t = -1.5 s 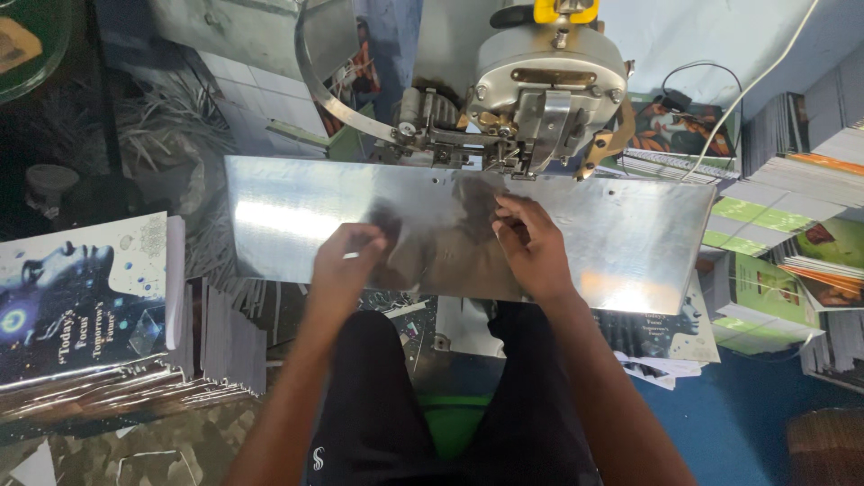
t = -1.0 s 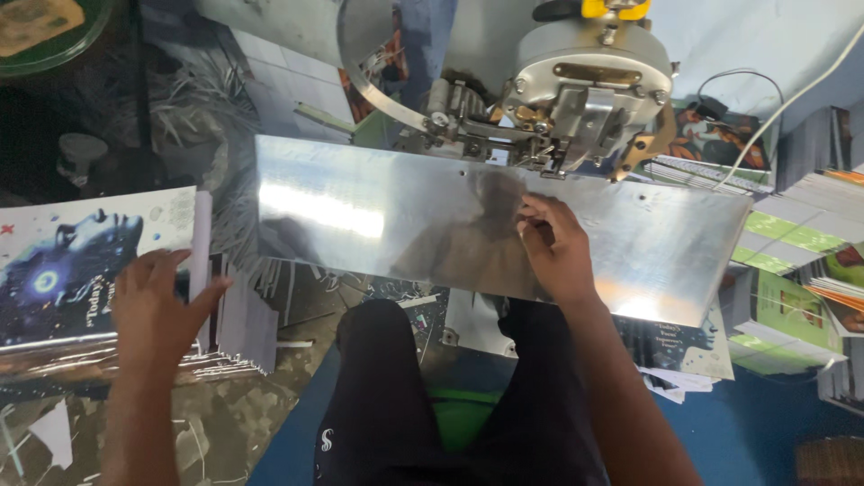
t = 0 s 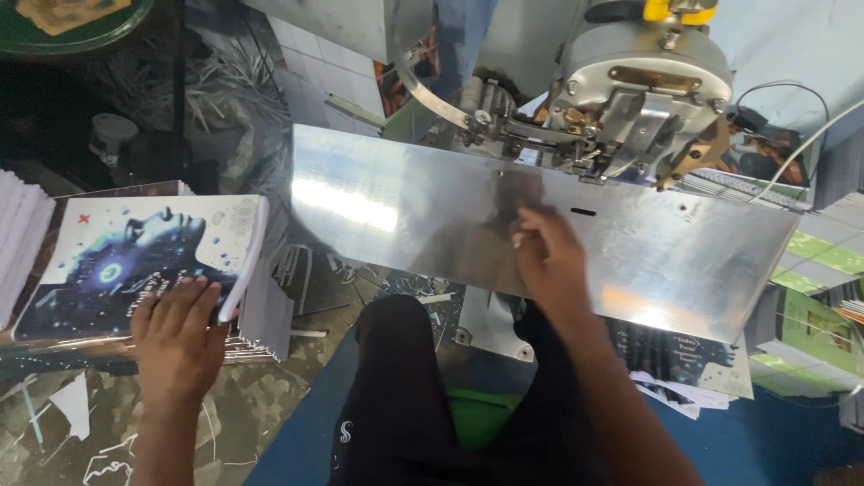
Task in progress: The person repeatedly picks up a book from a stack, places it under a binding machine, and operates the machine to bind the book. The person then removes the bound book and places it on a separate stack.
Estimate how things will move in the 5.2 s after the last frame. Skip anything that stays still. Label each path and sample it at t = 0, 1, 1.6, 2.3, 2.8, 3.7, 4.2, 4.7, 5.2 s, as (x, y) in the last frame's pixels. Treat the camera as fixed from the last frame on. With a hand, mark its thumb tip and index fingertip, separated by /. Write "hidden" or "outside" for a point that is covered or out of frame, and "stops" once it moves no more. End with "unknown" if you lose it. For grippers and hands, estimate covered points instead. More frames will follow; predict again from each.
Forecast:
notebook with blue face and space cover: (144, 266) (200, 276) (217, 271) (222, 274) (209, 249) (216, 188) (211, 183) (241, 153) (318, 169)
left hand: (223, 317)/(214, 285) (288, 319)/(271, 290) (229, 226)/(228, 196) (216, 226)/(209, 206) (102, 225)/(47, 216) (91, 202)/(72, 177) (34, 197)/(48, 170) (89, 128)/(73, 104) (222, 111)/(219, 77)
right hand: (522, 234)/(522, 208) (293, 296)/(290, 279) (307, 296)/(305, 272) (310, 296)/(304, 284) (319, 276)/(306, 271) (382, 199)/(384, 232) (371, 234)/(356, 215) (364, 211)/(352, 196) (412, 173)/(404, 164)

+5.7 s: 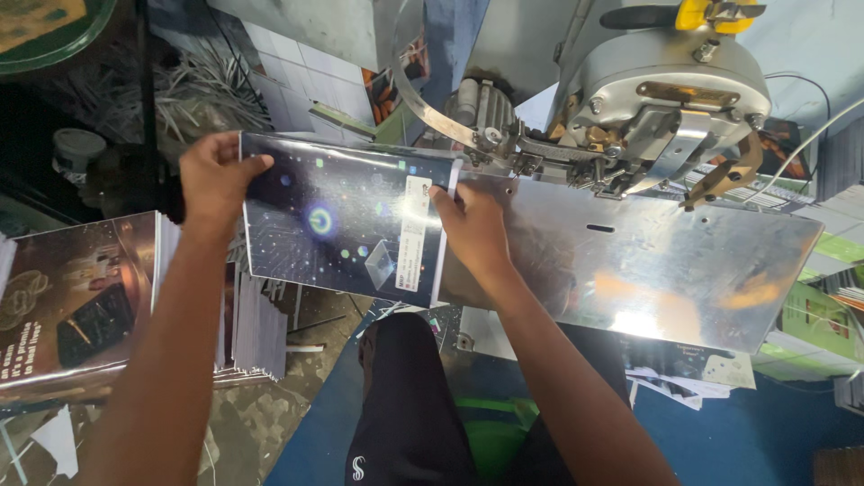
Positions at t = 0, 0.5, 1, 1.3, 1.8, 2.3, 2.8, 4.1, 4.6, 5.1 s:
notebook with blue face and space cover: (348, 219) (352, 219) (376, 225) (403, 231) (434, 237) (480, 245) (522, 249) (535, 255) (572, 264) (600, 269)
left hand: (267, 160)/(250, 132) (276, 161)/(259, 141) (300, 162)/(277, 149) (326, 171)/(291, 146) (360, 176)/(340, 147) (406, 183)/(387, 152) (447, 187)/(430, 157) (459, 197)/(443, 167) (496, 214)/(486, 177) (518, 218)/(508, 180)
right hand: (434, 193)/(440, 193) (436, 194)/(443, 207) (458, 201)/(466, 221) (486, 203)/(497, 226) (524, 207)/(533, 226) (576, 215)/(578, 227) (619, 223)/(640, 244) (629, 231)/(644, 189) (673, 242)/(692, 205) (697, 248)/(713, 206)

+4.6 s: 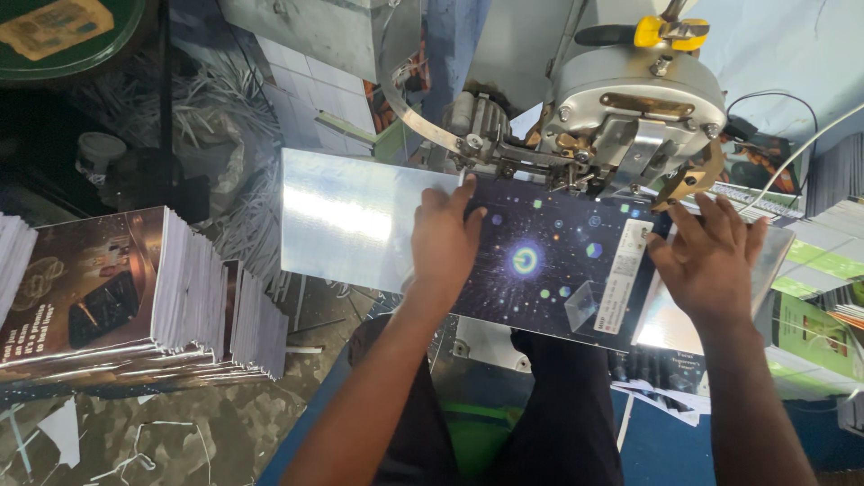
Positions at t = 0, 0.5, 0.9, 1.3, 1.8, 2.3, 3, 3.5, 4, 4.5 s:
notebook with blue face and space cover: (553, 263) (579, 268) (584, 271) (611, 275) (619, 278) (639, 281) (646, 285) (644, 285) (668, 287) (805, 300)
left hand: (481, 213)/(471, 178) (502, 217)/(492, 181) (508, 221)/(498, 185) (532, 231)/(526, 190) (533, 236)/(530, 197) (557, 239)/(554, 202) (562, 240)/(558, 201) (563, 244)/(560, 205) (587, 277)/(587, 254) (792, 367)/(747, 333)
right hand: (651, 244)/(671, 208) (674, 249)/(690, 209) (673, 244)/(696, 209) (594, 230)/(615, 194) (601, 232)/(623, 196) (624, 237)/(646, 201) (628, 237)/(650, 199) (652, 269)/(658, 213) (678, 268)/(700, 209) (827, 320)/(860, 300)

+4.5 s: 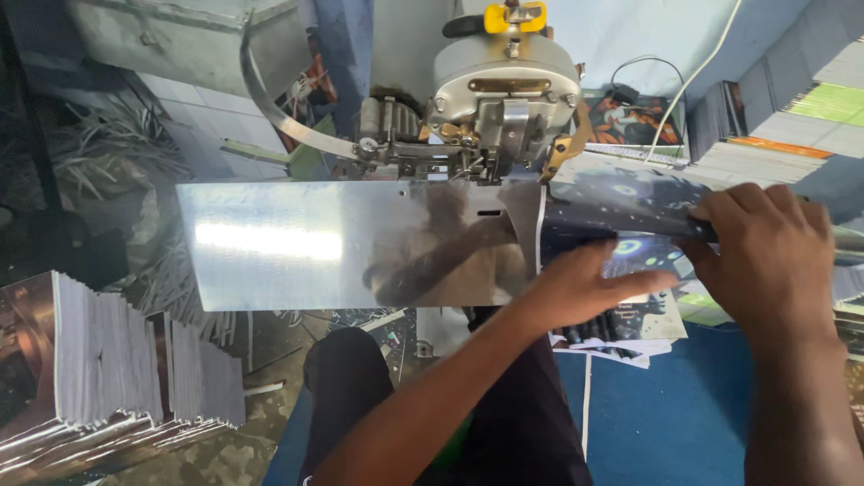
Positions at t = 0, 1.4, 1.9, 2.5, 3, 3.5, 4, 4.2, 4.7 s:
notebook with blue face and space cover: (661, 225) (655, 269) (780, 266) (762, 271) (628, 319) stops
left hand: (662, 285)/(636, 266) (612, 262)/(622, 259) (547, 228)/(547, 226) (524, 232)/(529, 236) (526, 232)/(531, 234) (527, 234)/(531, 236) (499, 239)/(508, 244) (493, 245)/(489, 245) (382, 240)/(392, 240)
right hand: (688, 240)/(706, 216) (682, 343)/(669, 323) (768, 337)/(781, 316) (762, 314)/(773, 300) (711, 336)/(695, 351) (744, 297)/(724, 311) (695, 225)/(699, 215) (638, 223)/(646, 206) (491, 240)/(482, 219)

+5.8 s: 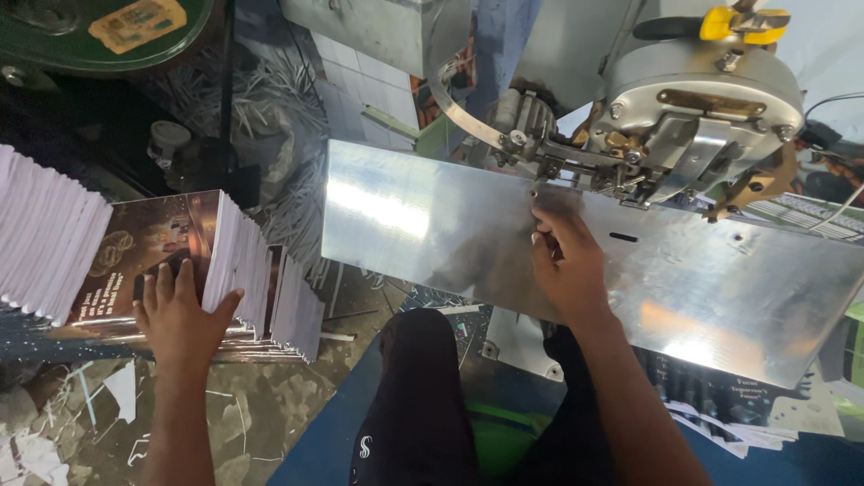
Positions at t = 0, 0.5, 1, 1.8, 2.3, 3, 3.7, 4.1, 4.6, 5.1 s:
notebook with blue face and space cover: hidden hidden hidden outside outside outside (119, 270) (211, 284) (255, 283) (261, 276)
left hand: (240, 294)/(185, 259) (45, 290)/(4, 287) (10, 270)/outside outside outside (5, 262)/(13, 250) (191, 300)/(200, 286) (295, 351)/(290, 308) (261, 233)/(242, 208) (247, 229)/(235, 219)
right hand: (536, 237)/(537, 209) (538, 235)/(538, 209) (548, 241)/(550, 213) (547, 241)/(549, 215) (545, 242)/(548, 216) (484, 236)/(491, 208) (278, 248)/(250, 283) (291, 291)/(289, 281) (323, 286)/(316, 264) (327, 272)/(354, 230)

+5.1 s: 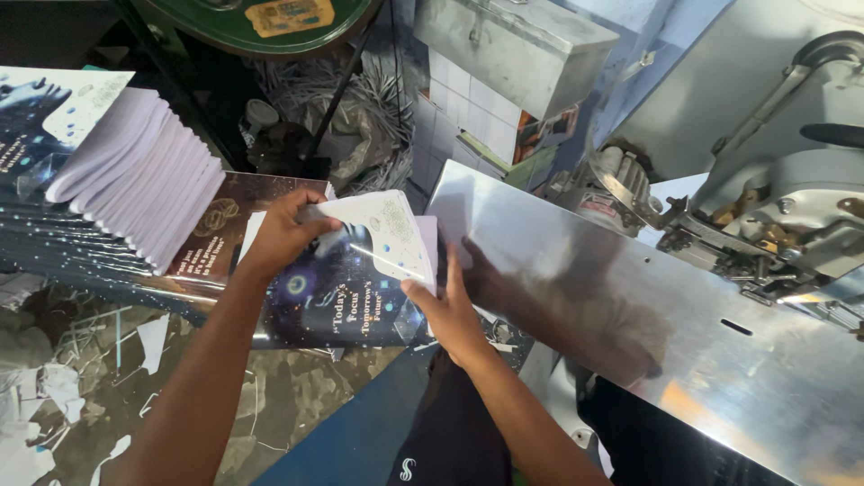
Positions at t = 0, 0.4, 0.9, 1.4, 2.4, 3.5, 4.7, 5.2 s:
notebook with blue face and space cover: (342, 275) (343, 276) (373, 252) (411, 240) (420, 190) (495, 243) (539, 267) (593, 292)
left hand: (338, 227)/(328, 214) (344, 227)/(334, 209) (200, 204)/(235, 199) (292, 285)/(296, 229) (292, 136)/(287, 114) (442, 168)/(431, 153) (483, 186)/(459, 181) (537, 206)/(503, 198)
right hand: (407, 287)/(437, 250) (415, 313)/(405, 309) (480, 304)/(465, 309) (546, 289)/(535, 296) (535, 277)/(519, 215) (575, 246)/(577, 252) (624, 266)/(631, 291) (695, 290)/(702, 323)

